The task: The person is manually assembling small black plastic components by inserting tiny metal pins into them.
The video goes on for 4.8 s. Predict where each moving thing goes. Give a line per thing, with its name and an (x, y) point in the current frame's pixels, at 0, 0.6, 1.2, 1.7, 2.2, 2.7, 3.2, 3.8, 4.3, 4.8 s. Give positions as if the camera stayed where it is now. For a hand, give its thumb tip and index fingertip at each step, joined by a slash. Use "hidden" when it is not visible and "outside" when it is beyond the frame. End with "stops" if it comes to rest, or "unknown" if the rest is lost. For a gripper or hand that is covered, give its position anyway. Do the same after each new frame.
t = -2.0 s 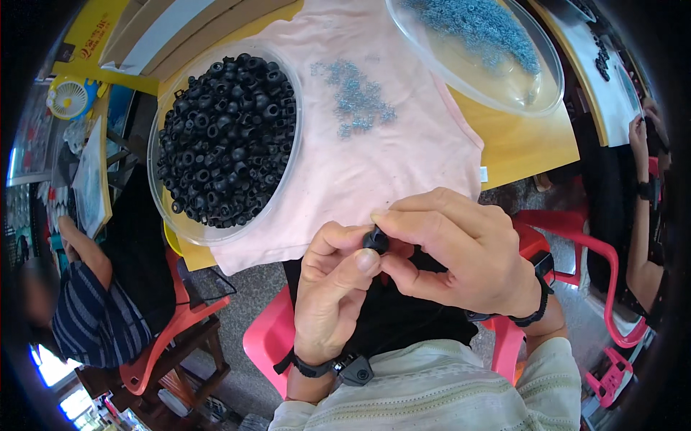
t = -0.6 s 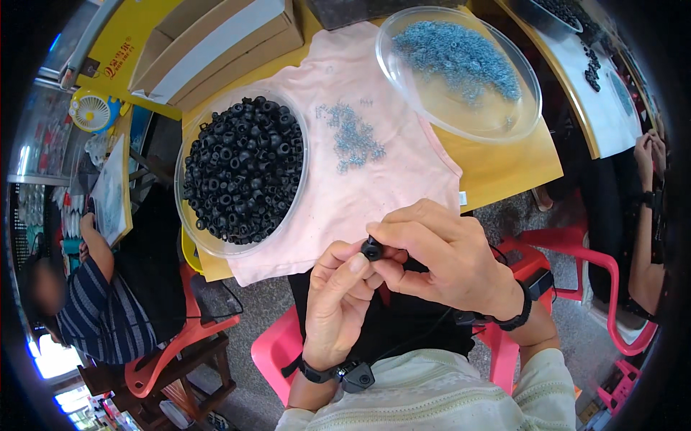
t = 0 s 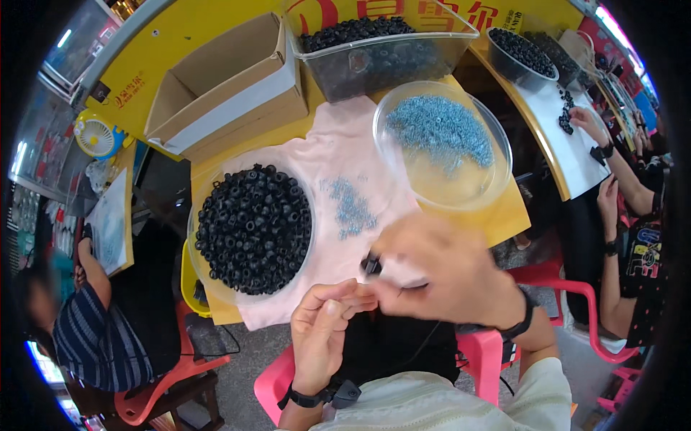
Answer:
round black plastic shell: hidden hidden (304, 207) (313, 270) (345, 293) (354, 288) (344, 291) (367, 309) (349, 302) (325, 319)
small metal spring: hidden hidden hidden hidden hidden hidden (362, 258) (369, 307) (348, 314) (329, 319)
left hand: (332, 302)/(347, 287) (328, 289)/(338, 282) (311, 306)/(326, 299) (298, 297)/(304, 280) (345, 300)/(339, 286) (351, 294)/(345, 279) (343, 303)/(336, 283) (366, 323)/(358, 302) (342, 310)/(342, 293) (318, 324)/(321, 310)
right hand: (387, 265)/(394, 245) (402, 44)/(408, 34) (306, 214)/(308, 198) (325, 281)/(310, 259) (386, 261)/(378, 237) (380, 187)/(377, 185) (368, 260)/(360, 246) (378, 312)/(367, 299) (361, 311)/(347, 296) (317, 228)/(317, 221)

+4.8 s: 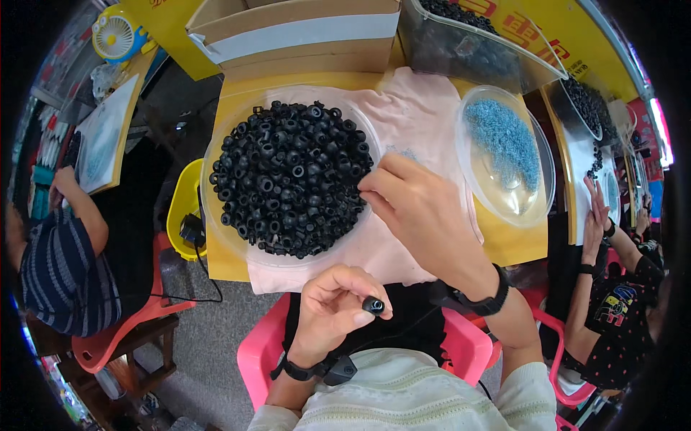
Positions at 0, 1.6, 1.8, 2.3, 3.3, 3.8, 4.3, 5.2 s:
round black plastic shell: (373, 306) (422, 286) (421, 286) (415, 283) (421, 285) (430, 289) (432, 281) (435, 259)
small black plastic plunger: hidden (444, 282) (441, 283) (442, 283) (440, 285) (443, 284) (434, 274) (437, 249)
left hand: (368, 311)/(366, 293) (419, 295)/(414, 276) (419, 296)/(413, 278) (414, 293)/(408, 272) (419, 297)/(416, 276) (423, 300)/(420, 282) (419, 291)/(415, 277) (417, 262)/(428, 245)
right hand: (372, 196)/(375, 190) (453, 286)/(449, 270) (448, 289)/(445, 273) (452, 287)/(450, 271) (447, 290)/(446, 275) (452, 288)/(449, 278) (446, 292)/(456, 272) (444, 270)/(453, 246)

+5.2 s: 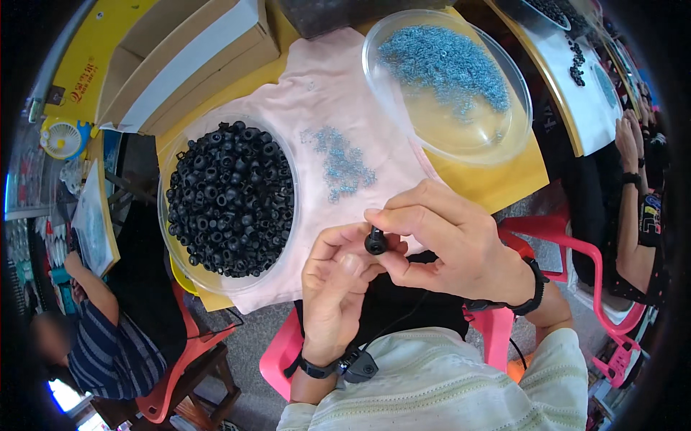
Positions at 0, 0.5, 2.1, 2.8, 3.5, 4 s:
round black plastic shell: (376, 244) (374, 249) (387, 257) (404, 257) (396, 267) (392, 269)
small black plastic plunger: (376, 231) hidden (387, 245) hidden hidden hidden
left hand: (353, 254)/(365, 229) (368, 262)/(365, 242) (370, 262)/(380, 240) (386, 258)/(400, 243) (379, 260)/(385, 255) (378, 269)/(394, 258)
right hand: (397, 250)/(389, 225) (396, 256)/(386, 236) (403, 267)/(394, 242) (411, 265)/(412, 246) (401, 271)/(395, 245) (399, 278)/(394, 255)

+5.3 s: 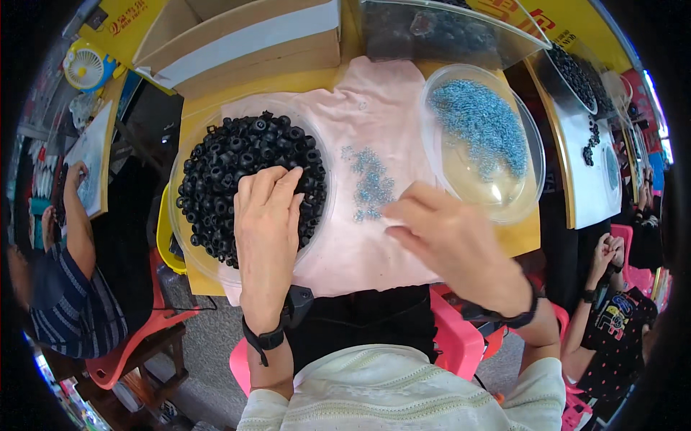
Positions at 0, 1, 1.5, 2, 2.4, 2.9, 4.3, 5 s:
tangled bunch of metal springs: hidden (385, 207) (390, 225) (394, 222) (383, 239) (380, 237) (398, 226) (395, 253)
left hand: (297, 200)/(298, 175) (355, 262)/(362, 243) (362, 257)/(368, 236) (368, 240)/(370, 223) (366, 248)/(368, 234) (368, 247)/(367, 235) (359, 256)/(361, 226) (376, 262)/(387, 244)
right hand: (401, 237)/(400, 222) (393, 214)/(397, 205) (410, 235)/(410, 222) (405, 231)/(409, 220) (398, 247)/(395, 235) (395, 242)/(396, 234) (406, 234)/(410, 223) (408, 256)/(405, 249)

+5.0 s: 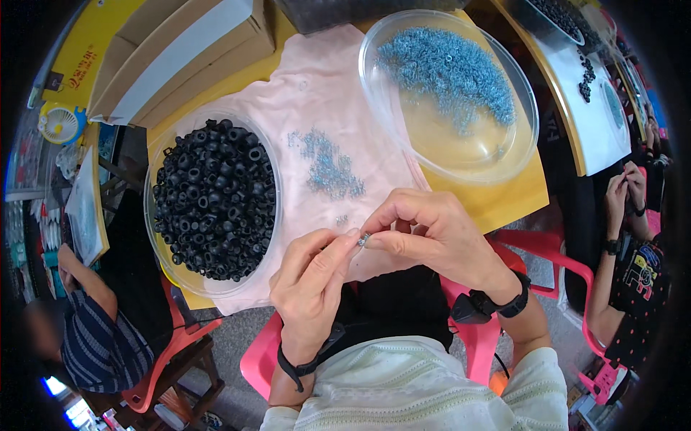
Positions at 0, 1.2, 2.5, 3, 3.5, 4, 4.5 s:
round black plastic shell: (323, 243) (323, 243) (323, 243) (323, 243) (323, 243) (322, 241) (348, 306)
tangled bunch of metal springs: (363, 240) (369, 242) (373, 253) hidden hidden hidden hidden
small metal spring: hidden hidden hidden (383, 240) (382, 257) (382, 276) (381, 297)
left hand: (346, 252)/(350, 232) (357, 252)/(354, 237) (360, 268)/(353, 253) (329, 245)/(324, 234) (312, 227)/(313, 206) (314, 247)/(311, 227) (355, 313)/(342, 283)
right hand: (375, 241)/(374, 234) (384, 243)/(379, 240) (390, 255)/(381, 247) (395, 249)/(393, 235) (405, 250)/(399, 233) (410, 243)/(401, 230) (395, 304)/(386, 287)

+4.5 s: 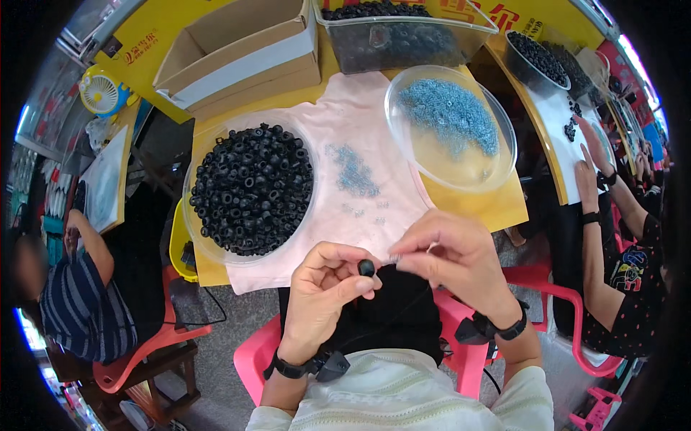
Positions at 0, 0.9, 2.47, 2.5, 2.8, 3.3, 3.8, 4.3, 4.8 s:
round black plastic shell: (366, 267) (353, 274) (344, 319) (345, 320) (344, 322) (344, 329) (340, 323) (332, 316) (336, 302)
small metal spring: (393, 259) (358, 273) hidden hidden hidden hidden hidden (339, 318) (340, 302)
small black plastic plunger: hidden hidden hidden hidden hidden hidden (293, 217) (355, 236) hidden
left hand: (368, 280)/(361, 253) (347, 282)/(349, 260) (337, 330)/(342, 311) (339, 330)/(344, 312) (338, 332)/(343, 313) (337, 339)/(344, 317) (338, 334)/(339, 313) (328, 324)/(333, 305) (334, 303)/(334, 289)
right hand: (404, 264)/(397, 251) (376, 279)/(365, 259) (291, 222)/(293, 212) (289, 220)/(292, 211) (295, 216)/(297, 212) (290, 234)/(291, 224) (312, 217)/(307, 211) (369, 250)/(356, 231) (366, 251)/(361, 241)

